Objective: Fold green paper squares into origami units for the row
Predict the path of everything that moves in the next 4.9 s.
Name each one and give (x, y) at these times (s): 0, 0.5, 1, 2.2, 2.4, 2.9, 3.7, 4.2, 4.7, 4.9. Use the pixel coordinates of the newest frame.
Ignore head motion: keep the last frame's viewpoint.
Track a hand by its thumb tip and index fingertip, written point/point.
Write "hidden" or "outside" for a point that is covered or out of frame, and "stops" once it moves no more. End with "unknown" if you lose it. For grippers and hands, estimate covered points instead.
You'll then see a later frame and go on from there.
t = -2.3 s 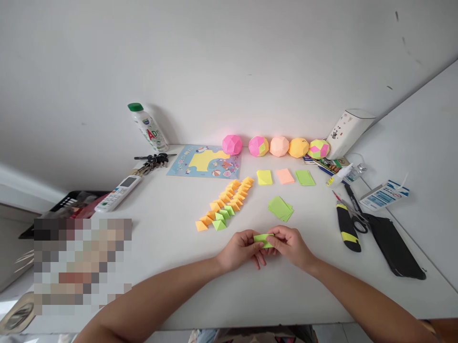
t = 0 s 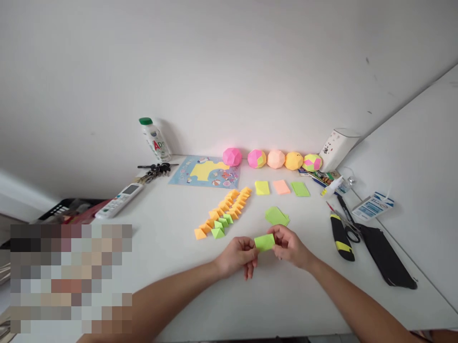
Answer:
left hand: (263, 254)/(256, 257) (261, 254)/(254, 258) (259, 244)/(256, 253) (260, 242)/(258, 251) (261, 242)/(258, 250) (263, 251)/(261, 253) (264, 251)/(263, 253) (265, 250)/(263, 255) (263, 250)/(261, 255) (262, 248)/(260, 253)
right hand: (272, 253)/(268, 238) (275, 248)/(270, 237) (270, 248)/(266, 244) (267, 257)/(262, 253) (266, 256)/(263, 260) (265, 252)/(268, 258) (264, 248)/(266, 253) (265, 248)/(268, 254) (265, 246)/(268, 250) (264, 247)/(266, 237)

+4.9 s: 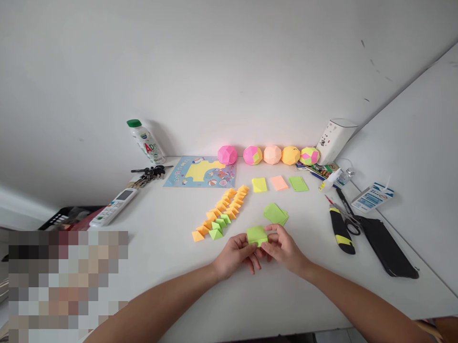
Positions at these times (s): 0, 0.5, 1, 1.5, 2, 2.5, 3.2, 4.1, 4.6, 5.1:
green paper square: (257, 235) (258, 240) (259, 245) (259, 246) (260, 245) (264, 242) (260, 242) (254, 249) (257, 249) (256, 244)
right hand: (263, 242)/(265, 232) (261, 243)/(266, 250) (263, 252)/(266, 255) (269, 254)/(274, 255) (264, 254)/(269, 256) (264, 250)/(267, 256) (261, 247)/(267, 254) (262, 258)/(260, 259) (262, 248)/(265, 255) (263, 247)/(267, 252)

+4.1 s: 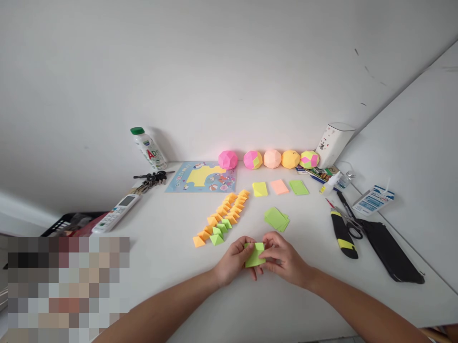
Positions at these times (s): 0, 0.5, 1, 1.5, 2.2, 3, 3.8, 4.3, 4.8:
left hand: (255, 242)/(255, 247) (259, 247)/(261, 252) (263, 255)/(259, 254) (260, 247)/(258, 253) (260, 247)/(258, 253) (263, 256)/(260, 258) (264, 257)/(259, 261) (263, 253)/(257, 257) (263, 251)/(255, 256)
right hand: (263, 264)/(261, 264) (263, 253)/(266, 260) (264, 252)/(268, 257) (264, 252)/(263, 245) (262, 253)/(269, 261) (263, 249)/(274, 263) (264, 248)/(279, 261) (263, 251)/(275, 261) (269, 256)/(275, 259)

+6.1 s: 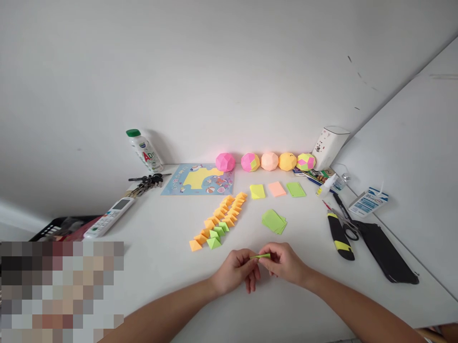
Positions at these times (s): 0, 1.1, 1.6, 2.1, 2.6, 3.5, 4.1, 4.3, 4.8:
left hand: (260, 257)/(259, 268) (260, 260)/(254, 280) (257, 251)/(256, 263) (252, 245)/(256, 249) (255, 252)/(256, 248) (260, 260)/(255, 262) (259, 258)/(261, 261) (262, 265)/(256, 261) (260, 262)/(253, 255)
right hand: (261, 261)/(261, 261) (264, 262)/(265, 265) (266, 254)/(266, 251) (263, 258)/(259, 256) (264, 256)/(259, 258) (261, 261)/(260, 249) (262, 258)/(265, 256) (263, 258)/(263, 251) (262, 260)/(272, 266)

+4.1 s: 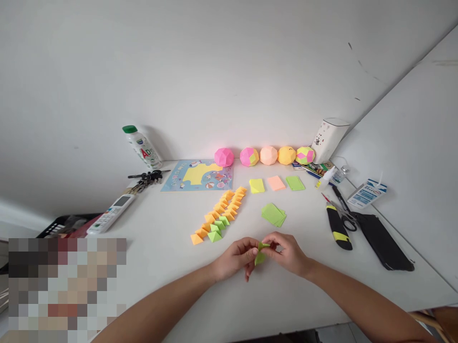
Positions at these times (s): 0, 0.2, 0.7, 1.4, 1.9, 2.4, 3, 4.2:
left hand: (259, 249)/(261, 253) (262, 256)/(256, 252) (260, 253)/(253, 247) (256, 256)/(263, 238) (258, 258)/(265, 239) (257, 255)/(267, 243) (259, 258)/(262, 266) (258, 251)/(258, 248)
right hand: (262, 249)/(264, 247) (262, 250)/(262, 243) (261, 251)/(272, 257) (261, 255)/(268, 259) (262, 248)/(268, 254) (262, 249)/(266, 245) (262, 249)/(265, 249) (261, 249)/(257, 248)

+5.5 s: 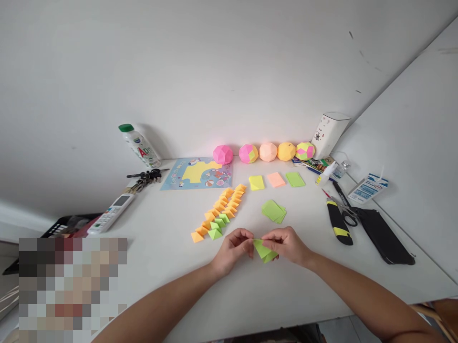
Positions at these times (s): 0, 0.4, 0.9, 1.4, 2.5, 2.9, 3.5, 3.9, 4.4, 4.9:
green paper square: (264, 251) (261, 251) (263, 251) (262, 250) (260, 247) (258, 246) (256, 245) (257, 248) stops
left hand: (253, 239)/(251, 242) (257, 242)/(254, 245) (256, 240)/(253, 245) (258, 242)/(252, 248) (255, 240)/(251, 235) (254, 245)/(254, 239) (256, 247)/(260, 233) (259, 249)/(267, 248) (259, 250)/(264, 257) (258, 250)/(256, 264)
right hand: (263, 243)/(260, 245) (262, 243)/(260, 248) (264, 242)/(265, 247) (269, 245)/(270, 246) (264, 239)/(264, 236) (260, 246)/(258, 240) (261, 246)/(266, 247) (263, 246)/(267, 240) (262, 244)/(264, 244) (263, 246)/(265, 246)

